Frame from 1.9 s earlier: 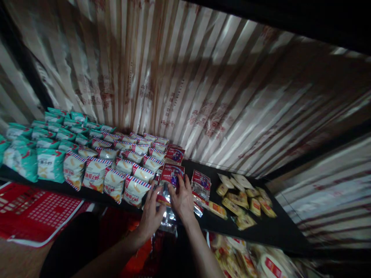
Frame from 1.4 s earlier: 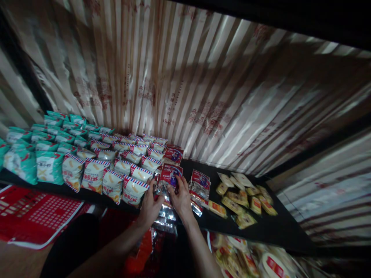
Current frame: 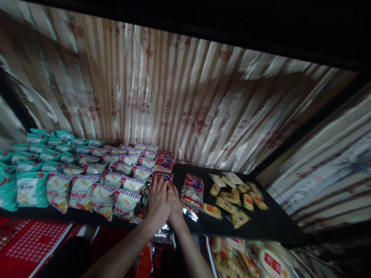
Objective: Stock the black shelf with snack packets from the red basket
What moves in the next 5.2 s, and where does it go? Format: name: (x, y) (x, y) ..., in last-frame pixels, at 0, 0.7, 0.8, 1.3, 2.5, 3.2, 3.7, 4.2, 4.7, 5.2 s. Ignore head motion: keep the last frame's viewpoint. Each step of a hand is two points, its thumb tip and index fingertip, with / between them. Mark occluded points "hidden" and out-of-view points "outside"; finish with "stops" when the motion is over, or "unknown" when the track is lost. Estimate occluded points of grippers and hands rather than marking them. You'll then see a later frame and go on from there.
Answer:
red and silver snack packet: (192, 192) (192, 192) (192, 192) (191, 192) (192, 167) (165, 166) (164, 168) (164, 164) stops
right hand: (163, 197)/(162, 184) (173, 192)/(170, 186) (181, 193)/(180, 186) (197, 192)/(202, 188) (199, 164)/(197, 167) (174, 164)/(173, 164) (174, 165)/(176, 159) (170, 166)/(171, 162) stops

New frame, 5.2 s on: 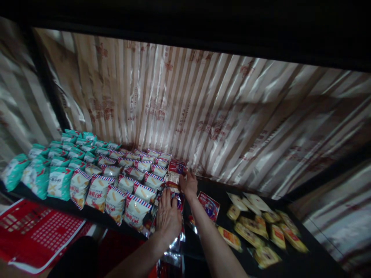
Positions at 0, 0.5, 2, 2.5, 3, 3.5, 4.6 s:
red and silver snack packet: (173, 199) (170, 197) (170, 195) (169, 195) (169, 196) (170, 196) (167, 205)
left hand: (175, 211)/(176, 198) (175, 210)/(175, 201) (167, 197)/(163, 187) (166, 197)/(165, 189) (164, 197)/(165, 189) (166, 201)/(164, 188) (173, 245)/(177, 220)
right hand: (182, 177)/(184, 172) (173, 187)/(172, 183) (169, 196)/(172, 183) (169, 195)/(172, 182) (169, 194)/(172, 182) (169, 192)/(169, 183) (171, 188)/(171, 182)

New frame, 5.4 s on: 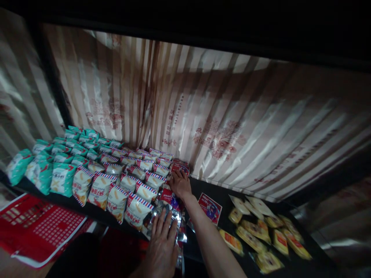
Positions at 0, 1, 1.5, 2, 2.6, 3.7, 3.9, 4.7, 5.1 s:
red and silver snack packet: (208, 212) (208, 212) (204, 218) (199, 231) (213, 256) (192, 270) (192, 272) (198, 201) (185, 181)
left hand: (173, 243)/(179, 221) (173, 243)/(180, 221) outside outside outside outside/(179, 268) unknown
right hand: (171, 179)/(172, 172) (176, 178)/(176, 173) (194, 238)/(193, 226) (205, 248)/(208, 238) (217, 272)/(220, 256) outside/(218, 256) outside/(215, 253) (209, 203)/(213, 193) (193, 179)/(196, 173)

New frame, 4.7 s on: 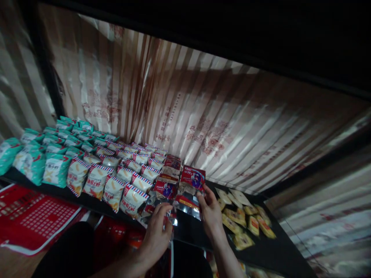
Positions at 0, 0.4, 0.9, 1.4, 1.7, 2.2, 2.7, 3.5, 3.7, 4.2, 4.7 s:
red and silver snack packet: (190, 191) (179, 172) (169, 184) (167, 191) (175, 203) (175, 222) (164, 212) (162, 202) (161, 201) (161, 198) (159, 195)
left hand: (166, 222)/(173, 209) (162, 218)/(169, 202) (156, 236)/(166, 217) (153, 236)/(162, 216) (151, 240)/(165, 225) (148, 262)/(166, 246) (142, 248)/(156, 230) (143, 236)/(154, 218) (143, 237)/(154, 220) (144, 234)/(154, 218) (133, 250)/(146, 244)
right hand: (199, 192)/(203, 184) (186, 172)/(189, 167) (175, 188)/(176, 181) (172, 196)/(173, 189) (183, 206)/(182, 199) (188, 220)/(185, 213) (175, 210)/(173, 205) (173, 202)/(173, 194) (175, 204)/(175, 198) (174, 204)/(173, 200) (183, 240)/(179, 234)

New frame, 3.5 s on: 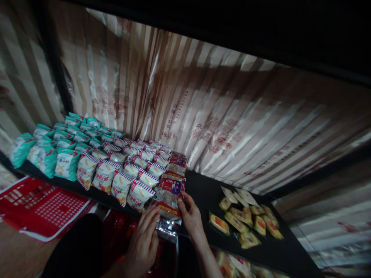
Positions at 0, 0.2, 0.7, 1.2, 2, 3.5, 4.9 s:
red and silver snack packet: hidden hidden hidden hidden hidden (156, 243) (173, 205)
left hand: (151, 231)/(162, 214) (151, 231)/(161, 216) (151, 228)/(161, 214) (141, 243)/(154, 238) (128, 266)/(135, 260) (146, 266)/(144, 260) (162, 212)/(160, 203)
right hand: (180, 199)/(179, 191) (182, 201)/(181, 195) (181, 201)/(179, 197) (189, 236)/(185, 230) (155, 254)/(150, 255) outside/(154, 260) (181, 212)/(187, 199)

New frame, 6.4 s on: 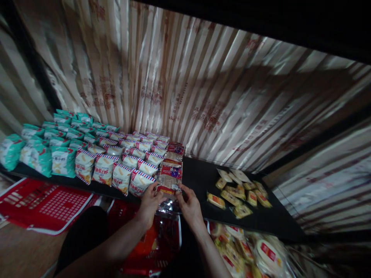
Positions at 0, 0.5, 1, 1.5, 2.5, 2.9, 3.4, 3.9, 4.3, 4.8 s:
red and silver snack packet: hidden hidden (165, 231) (164, 230) (151, 231) (164, 231) (180, 212) (175, 216) (180, 197) (175, 171)
left hand: (165, 190)/(158, 182) (161, 207)/(159, 190) (158, 248)/(157, 248) (150, 250)/(150, 251) (141, 233)/(142, 235) (158, 224)/(160, 223) (172, 252)/(169, 213) (172, 218)/(175, 213) (169, 207)/(166, 189) (165, 203)/(172, 187)
right hand: (178, 191)/(178, 185) (187, 202)/(190, 194) (166, 237)/(162, 229) (165, 239)/(161, 237) (164, 244)/(170, 218) (171, 242)/(170, 230) (176, 242)/(179, 219) (191, 217)/(191, 204) (192, 191)/(194, 183) (182, 164)/(188, 158)

